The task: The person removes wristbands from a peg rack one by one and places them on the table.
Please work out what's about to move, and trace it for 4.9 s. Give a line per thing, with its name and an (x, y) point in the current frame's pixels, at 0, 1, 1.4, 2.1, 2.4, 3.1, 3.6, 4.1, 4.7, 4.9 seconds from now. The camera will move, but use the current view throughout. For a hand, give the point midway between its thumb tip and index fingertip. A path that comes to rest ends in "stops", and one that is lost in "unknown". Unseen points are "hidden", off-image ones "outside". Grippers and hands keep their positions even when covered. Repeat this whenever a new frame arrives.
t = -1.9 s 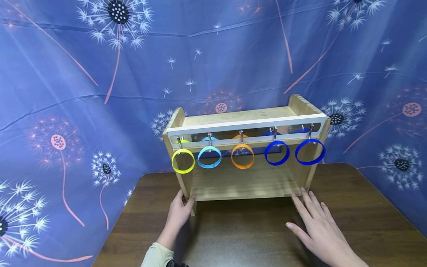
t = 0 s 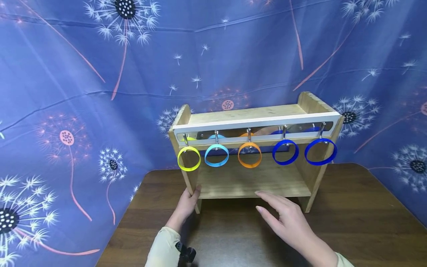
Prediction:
yellow wristband: (189, 159) (189, 159) (189, 159) (189, 159) (189, 159) (189, 160) (189, 160) (190, 162) (193, 171) (195, 174)
right hand: (262, 203) (228, 191) (218, 184) (205, 173) (202, 169) (198, 170) (202, 167) (204, 168) (208, 174) (210, 178)

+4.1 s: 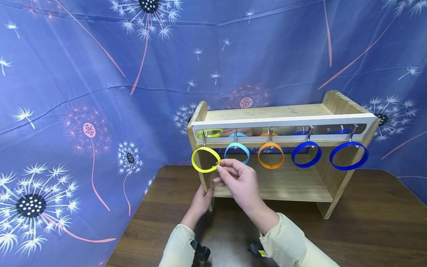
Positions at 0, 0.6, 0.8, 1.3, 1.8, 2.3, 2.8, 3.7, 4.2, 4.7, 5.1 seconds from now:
yellow wristband: (206, 159) (209, 169) (211, 172) (218, 183) (223, 189) (226, 199) (229, 206) (225, 220) (225, 225) stops
right hand: (221, 167) (225, 173) (227, 177) (233, 187) (238, 195) (241, 205) (242, 211) (237, 225) (236, 229) (237, 234) (238, 235)

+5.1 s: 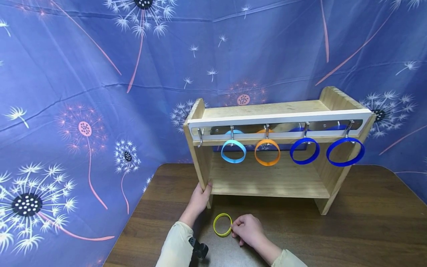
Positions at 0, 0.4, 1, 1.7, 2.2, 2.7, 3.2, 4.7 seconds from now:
right hand: (235, 232) (238, 231) (244, 206) (249, 187) (248, 181) (248, 175) (250, 172) (249, 166)

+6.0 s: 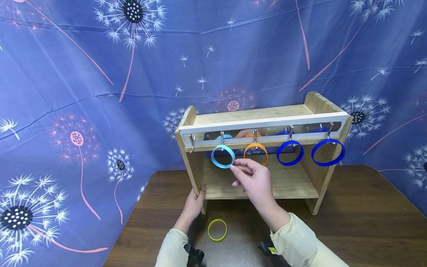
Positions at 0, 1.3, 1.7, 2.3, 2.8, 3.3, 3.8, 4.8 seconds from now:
light blue wristband: (223, 156) (225, 159) (226, 159) (223, 163) (225, 177) (228, 186) (230, 195) (238, 205)
right hand: (236, 167) (239, 166) (240, 166) (238, 168) (240, 180) (242, 189) (243, 197) (251, 207)

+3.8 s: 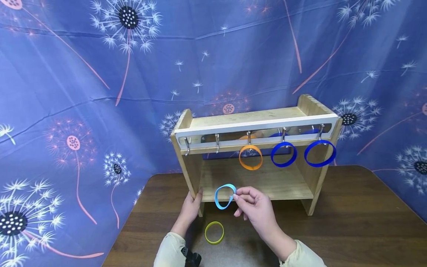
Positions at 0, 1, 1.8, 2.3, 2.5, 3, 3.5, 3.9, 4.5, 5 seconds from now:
light blue wristband: (225, 197) (234, 207) (234, 218) (233, 225) (233, 227) (232, 231) stops
right hand: (239, 198) (247, 209) (247, 219) (245, 225) (245, 227) (245, 229) (247, 231) (250, 230) (252, 213) (257, 199)

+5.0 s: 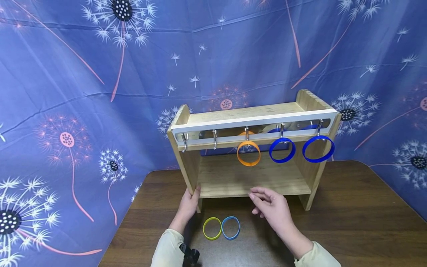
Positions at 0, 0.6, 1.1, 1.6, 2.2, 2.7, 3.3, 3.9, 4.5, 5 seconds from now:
orange wristband: (248, 153) (248, 153) (248, 153) (249, 152) (246, 153) (246, 154) (246, 154) (246, 161) (249, 173) (250, 187)
right hand: (255, 195) (259, 182) (259, 171) (260, 164) (258, 163) (259, 163) (263, 163) (264, 167) (267, 179) (266, 193)

